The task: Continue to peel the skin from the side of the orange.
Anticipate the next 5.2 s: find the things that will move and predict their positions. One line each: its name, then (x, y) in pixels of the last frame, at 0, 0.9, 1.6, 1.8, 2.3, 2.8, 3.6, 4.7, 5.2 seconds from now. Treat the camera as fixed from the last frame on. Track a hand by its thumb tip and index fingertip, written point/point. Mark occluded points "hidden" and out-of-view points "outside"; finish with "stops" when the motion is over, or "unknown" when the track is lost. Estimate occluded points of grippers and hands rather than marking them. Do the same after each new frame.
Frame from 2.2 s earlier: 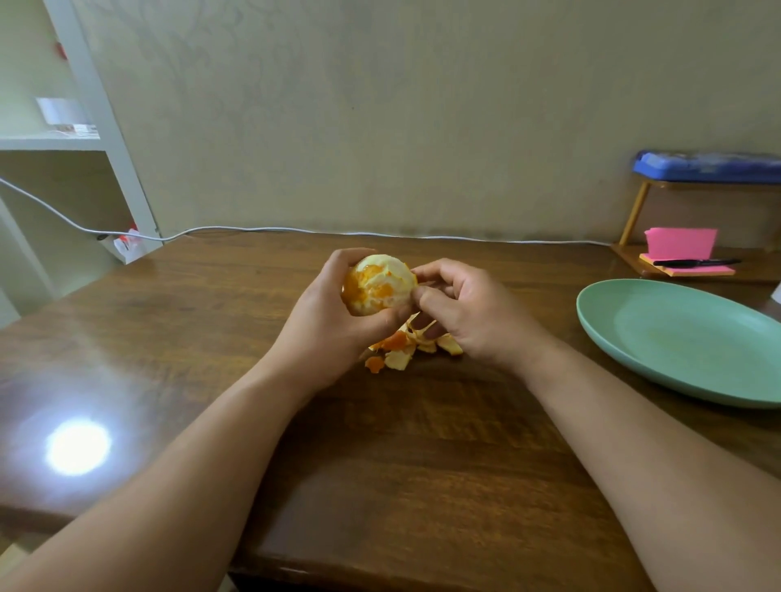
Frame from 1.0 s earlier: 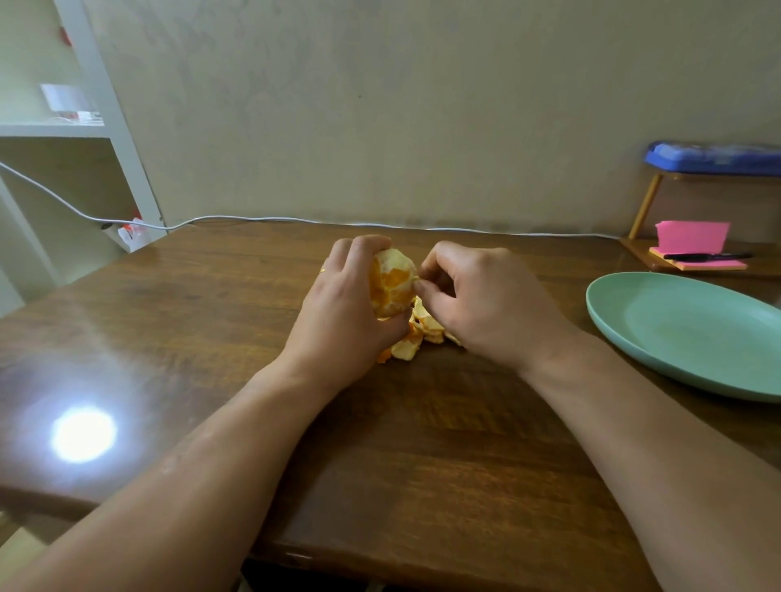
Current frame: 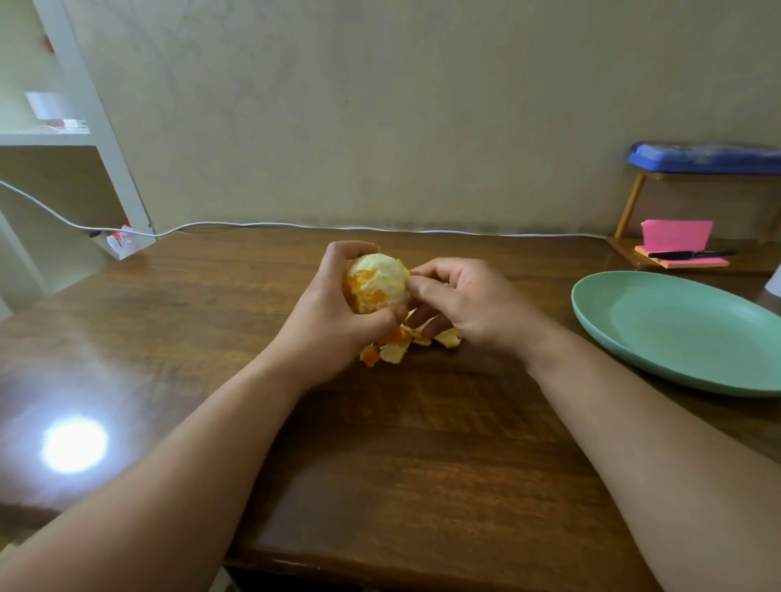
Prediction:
peeled orange: (377, 284) (385, 292) (368, 281) (371, 280) (368, 292) (365, 294) (382, 308) (369, 293) (381, 305)
left hand: (404, 311)/(376, 251) (407, 322)/(385, 259) (398, 278)/(373, 256) (399, 281)/(378, 262) (388, 284)/(374, 267) (380, 282)/(374, 273) (406, 330)/(389, 286) (395, 315)/(381, 271) (402, 340)/(392, 279)
right hand: (410, 282)/(403, 291) (411, 294)/(404, 297) (399, 284)/(401, 284) (407, 284)/(404, 284) (420, 287)/(406, 287) (420, 279)/(407, 279) (417, 329)/(423, 338) (408, 300)/(417, 325) (418, 309)/(413, 331)

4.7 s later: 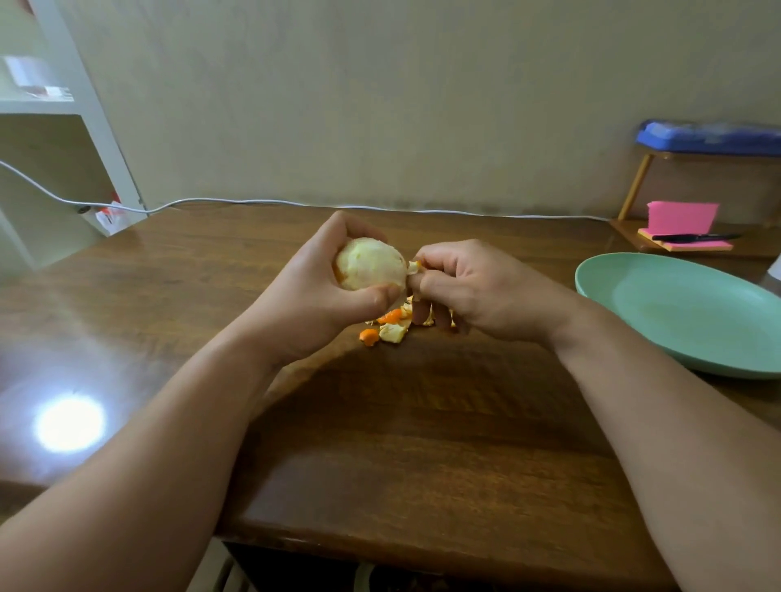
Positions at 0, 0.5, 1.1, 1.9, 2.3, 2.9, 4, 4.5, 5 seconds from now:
peeled orange: (370, 269) (382, 282) (381, 284) (376, 272) (383, 261) (387, 270) (382, 254) (373, 265) (362, 253)
left hand: (397, 292)/(382, 247) (404, 318)/(394, 255) (403, 322)/(395, 257) (407, 304)/(388, 245) (412, 287)/(399, 238) (406, 306)/(400, 242) (412, 284)/(391, 225) (391, 281)/(392, 229) (370, 251)/(378, 219)
right hand: (411, 277)/(419, 303) (420, 287)/(414, 310) (416, 295)/(406, 315) (418, 280)/(419, 311) (428, 269)/(448, 291) (415, 273)/(441, 295) (424, 251)/(422, 279) (427, 250)/(417, 280) (430, 247)/(416, 272)

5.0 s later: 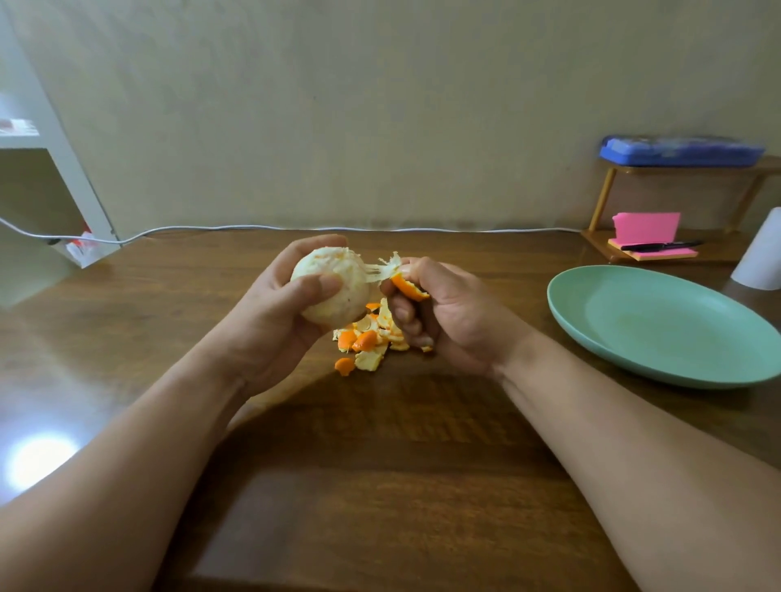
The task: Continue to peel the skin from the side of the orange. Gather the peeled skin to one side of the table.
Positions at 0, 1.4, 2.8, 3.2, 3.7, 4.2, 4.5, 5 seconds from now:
peeled orange: (331, 284) (277, 264) (353, 286) (426, 288) (382, 278) (363, 285) (365, 294) (439, 268)
pile of orange peels: (376, 336) (308, 340) (483, 313) (495, 306) (536, 316) stops
left hand: (337, 284)/(347, 249) (281, 244)/(283, 240) (365, 268)/(358, 259) (440, 271)/(428, 264) (389, 257)/(391, 255) (355, 272)/(381, 275) (368, 256)/(384, 273) (443, 231)/(457, 254)
right hand: (400, 275)/(386, 301) (297, 345)/(308, 331) (457, 310)/(469, 310) (477, 304)/(481, 303) (422, 290)/(421, 280) (387, 299)/(394, 269) (379, 298)/(384, 271) (477, 253)/(476, 257)

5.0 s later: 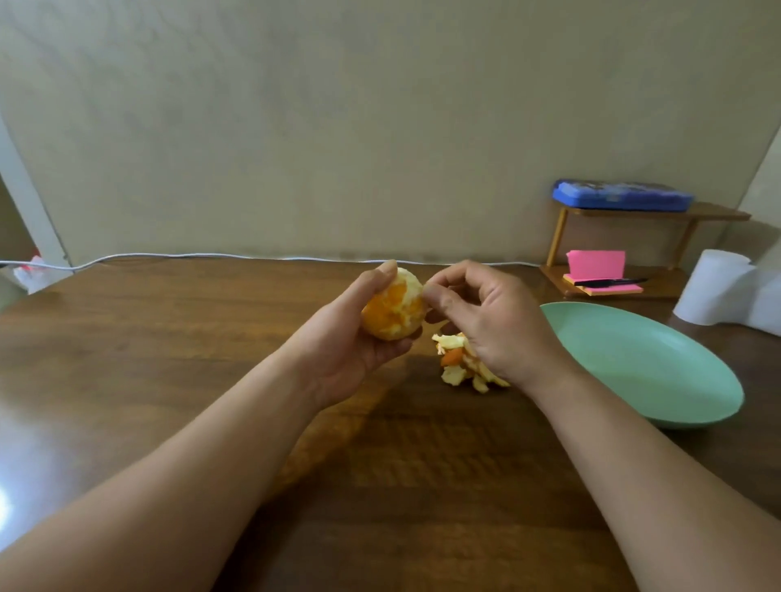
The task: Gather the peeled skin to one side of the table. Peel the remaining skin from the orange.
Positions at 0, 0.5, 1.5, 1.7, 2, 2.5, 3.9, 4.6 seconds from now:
peeled orange: (393, 305) (399, 319) (399, 322) (392, 318) (404, 324) (398, 326) (385, 317) (391, 328)
left hand: (395, 270)/(412, 291) (392, 291)/(424, 306) (396, 295)/(414, 305) (390, 292)/(408, 304) (421, 293)/(416, 301) (407, 299)/(415, 301) (389, 289)/(399, 299) (399, 295)/(405, 308)
right hand: (429, 291)/(429, 295) (442, 304)/(435, 314) (439, 308)/(438, 320) (437, 308)/(429, 313) (435, 316)/(441, 326) (450, 302)/(439, 310) (459, 324)/(462, 331) (480, 333)/(465, 333)

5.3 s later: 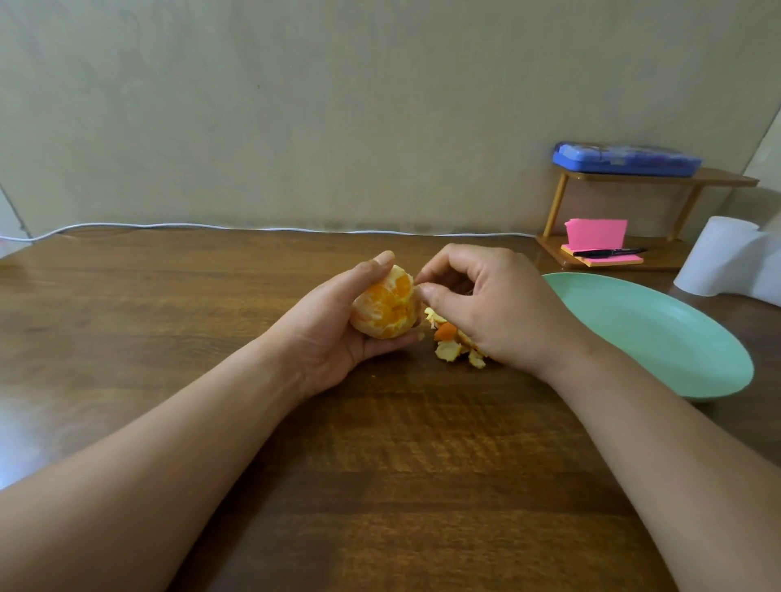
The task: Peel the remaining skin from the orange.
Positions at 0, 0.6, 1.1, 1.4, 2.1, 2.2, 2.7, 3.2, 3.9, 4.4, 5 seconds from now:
left hand: (393, 261)/(404, 283) (392, 259)/(401, 282) (402, 262)/(392, 279) (404, 262)/(390, 281) (391, 263)/(387, 285) (396, 257)/(386, 284) (370, 262)/(391, 286) (377, 265)/(387, 276) (399, 273)/(403, 278) (395, 268)/(399, 275) (405, 276)/(391, 262)
right hand: (424, 287)/(416, 289) (418, 290)/(419, 283) (415, 299)/(424, 303) (420, 296)/(430, 302) (411, 292)/(416, 302) (417, 292)/(424, 303) (432, 267)/(414, 273) (419, 281)/(417, 288) (422, 285)/(424, 294) (430, 278)/(418, 285) (423, 293)/(424, 300)

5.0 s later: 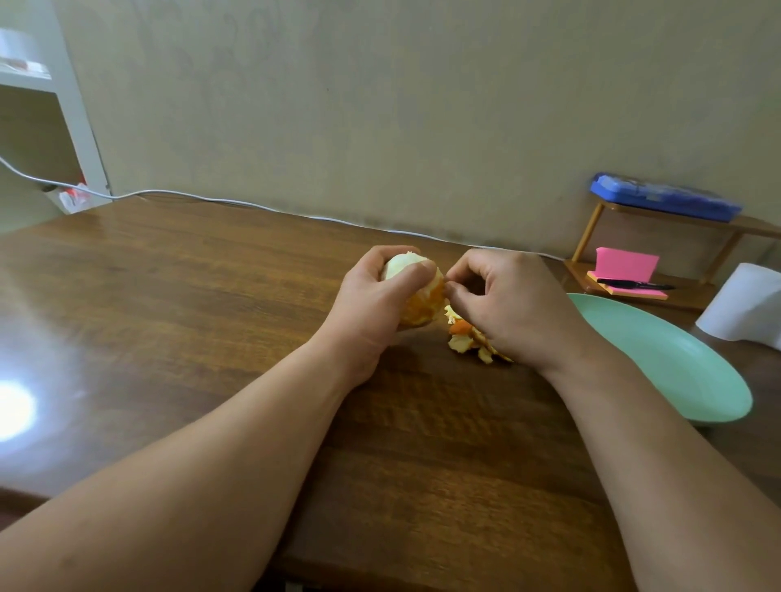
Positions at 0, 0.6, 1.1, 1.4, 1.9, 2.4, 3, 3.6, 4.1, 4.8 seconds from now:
left hand: (432, 268)/(422, 254) (413, 257)/(421, 256) (434, 271)/(427, 257) (433, 272)/(428, 261) (429, 267)/(424, 261) (436, 274)/(431, 261) (421, 268)/(428, 265) (443, 271)/(431, 268) (430, 257)/(431, 266) (429, 265)/(430, 270)
right hand: (446, 286)/(446, 291) (452, 270)/(443, 272) (445, 285)/(440, 289) (446, 282)/(443, 289) (446, 281)/(439, 284) (449, 286)/(452, 294) (457, 275)/(446, 283) (454, 284)/(456, 293) (476, 267)/(460, 272) (467, 291)/(471, 299)

